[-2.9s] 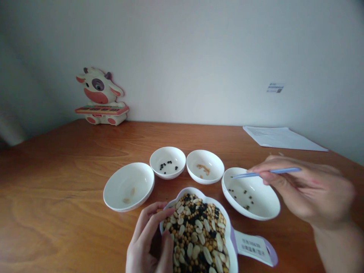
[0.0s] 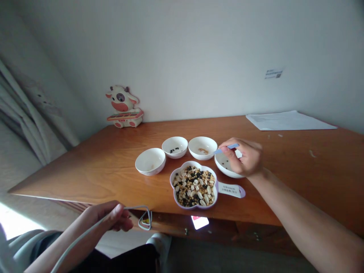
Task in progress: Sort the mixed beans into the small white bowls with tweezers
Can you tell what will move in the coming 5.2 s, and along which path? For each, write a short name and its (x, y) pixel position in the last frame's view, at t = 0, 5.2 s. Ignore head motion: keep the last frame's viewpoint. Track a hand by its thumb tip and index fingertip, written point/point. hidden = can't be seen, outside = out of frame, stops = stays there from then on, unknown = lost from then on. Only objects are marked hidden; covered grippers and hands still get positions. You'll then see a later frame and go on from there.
blue tweezers: (226, 149) (191, 154)
purple flower-shaped scoop of mixed beans: (195, 187) (188, 179)
left hand: (125, 209)/(129, 226) (182, 178)/(182, 180)
right hand: (225, 148)/(222, 152) (192, 155)/(186, 156)

